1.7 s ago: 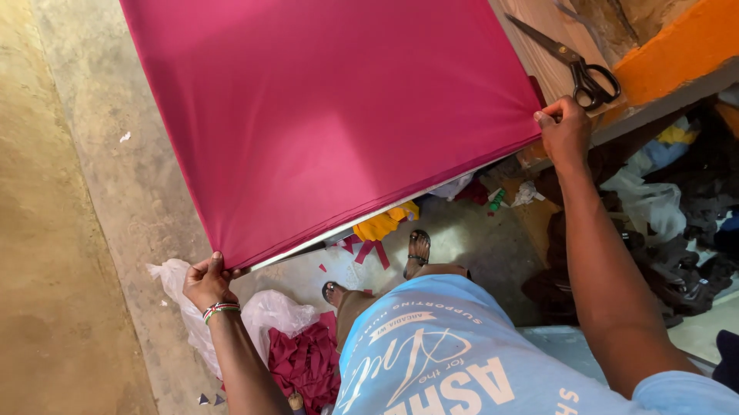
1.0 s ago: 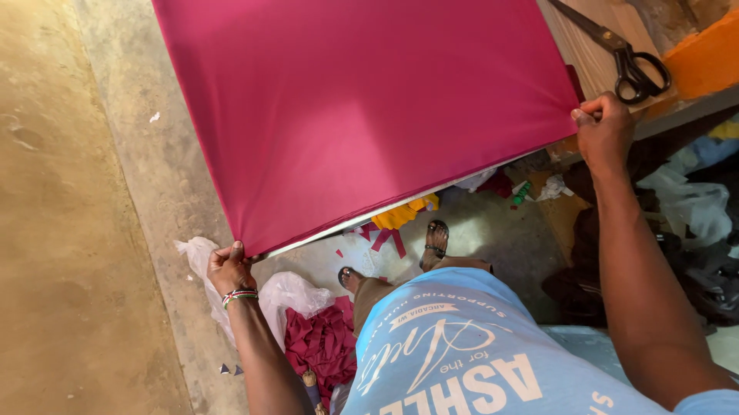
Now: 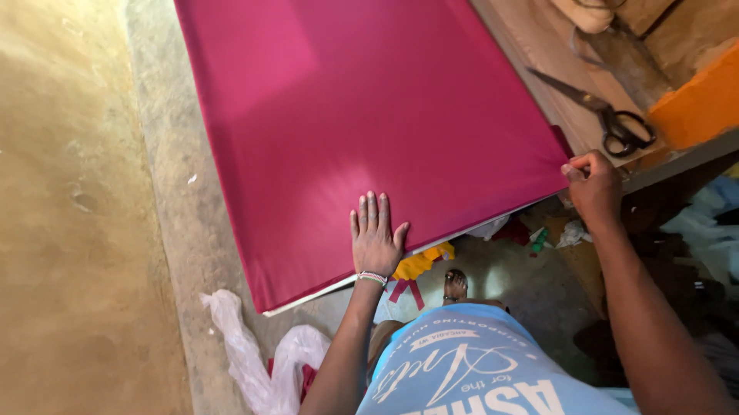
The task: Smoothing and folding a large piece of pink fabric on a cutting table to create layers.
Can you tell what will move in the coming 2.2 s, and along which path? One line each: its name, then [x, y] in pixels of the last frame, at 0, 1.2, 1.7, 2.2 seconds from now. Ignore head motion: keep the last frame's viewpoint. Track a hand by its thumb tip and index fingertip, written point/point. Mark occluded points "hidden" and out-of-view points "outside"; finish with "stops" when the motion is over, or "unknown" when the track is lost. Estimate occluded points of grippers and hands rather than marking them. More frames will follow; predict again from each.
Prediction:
large pink fabric sheet: [352, 81] [373, 162] stops
left hand: [407, 223]/[384, 195] [279, 255]/[255, 238] [286, 251]/[263, 235] [290, 255]/[267, 236]
right hand: [566, 168]/[572, 169] [483, 160]/[495, 133] [502, 162]/[510, 133] [493, 128]/[495, 98]

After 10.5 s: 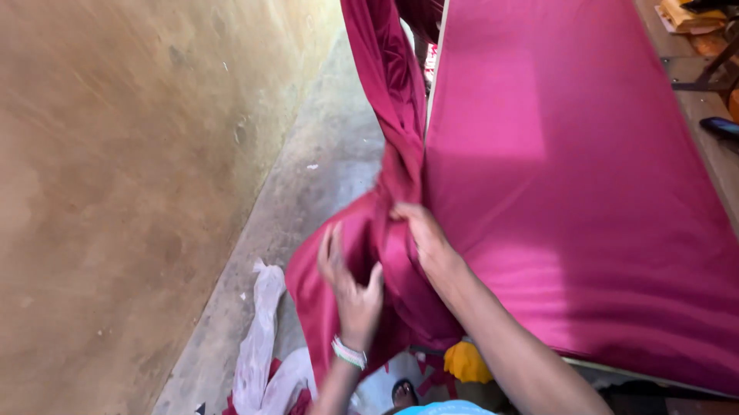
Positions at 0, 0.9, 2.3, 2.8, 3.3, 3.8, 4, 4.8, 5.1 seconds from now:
large pink fabric sheet: [395, 127] [408, 175] [366, 168] [391, 139] [384, 148] [369, 154] [359, 151] [358, 209] [371, 205]
left hand: [374, 268]/[348, 238] [323, 302]/[325, 303] [312, 300]/[310, 300] [405, 321]/[407, 319] [345, 324]/[351, 324] [329, 345]/[334, 345] [330, 351]/[337, 346] [348, 318]/[355, 320] [347, 322]/[355, 318]
right hand: [392, 218]/[388, 211] [494, 383]/[486, 371] [464, 315]/[468, 309] [407, 350]/[421, 352] [355, 371]/[355, 371] [335, 361]/[347, 366] [337, 363]/[346, 367] [353, 337]/[350, 337] [357, 332]/[358, 334]

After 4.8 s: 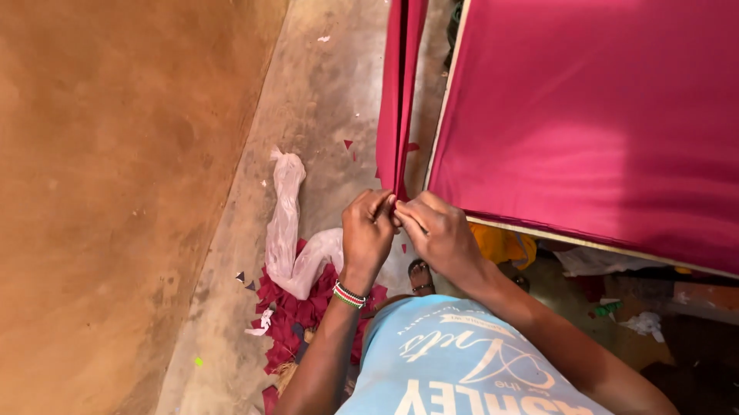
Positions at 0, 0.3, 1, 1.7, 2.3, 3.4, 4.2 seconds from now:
large pink fabric sheet: [401, 69] [416, 63] [419, 32] outside outside [364, 9] [353, 51]
left hand: [392, 197]/[399, 199] [390, 200]/[399, 197] [343, 182]/[349, 189] [328, 199]/[349, 190] [384, 144]/[384, 138] [323, 167]/[325, 166] [315, 197]/[322, 195]
right hand: [398, 216]/[395, 216] [400, 211]/[403, 213] [371, 205]/[357, 191] [378, 166]/[369, 165] [389, 167]/[396, 164] [320, 187]/[322, 185] [320, 208]/[325, 216]

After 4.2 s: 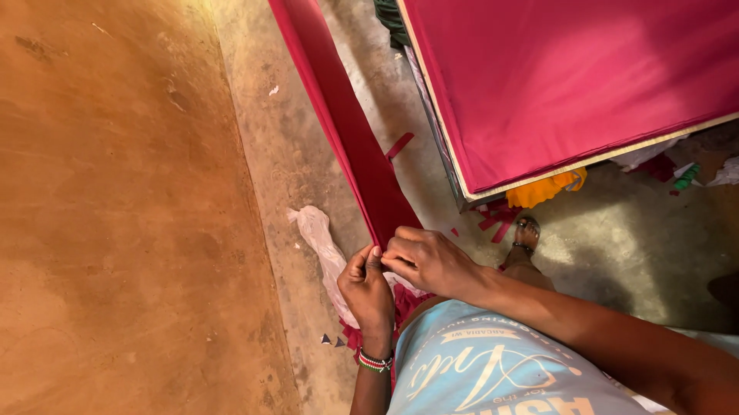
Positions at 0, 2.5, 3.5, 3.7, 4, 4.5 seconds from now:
large pink fabric sheet: [333, 98] outside outside outside outside outside
left hand: [373, 248]/[377, 242] [61, 240]/[80, 243] [440, 151]/[440, 155] [439, 158]/[437, 163] [442, 161]/[439, 168] [452, 176]/[449, 182]
right hand: [388, 257]/[397, 263] [555, 108]/[561, 107] outside outside outside outside

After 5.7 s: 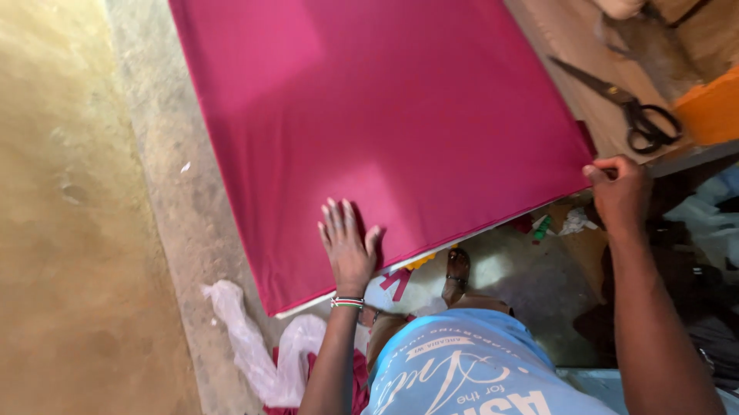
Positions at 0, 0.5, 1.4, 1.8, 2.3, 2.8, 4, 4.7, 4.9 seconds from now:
large pink fabric sheet: [369, 86] [325, 31] stops
left hand: [375, 230]/[344, 206] [388, 231]/[357, 207] [385, 227]/[351, 204] [386, 228]/[351, 205] [413, 206]/[382, 190] [455, 194]/[421, 165] stops
right hand: [589, 170]/[596, 168] [515, 143]/[521, 115] [536, 146]/[552, 113] stops

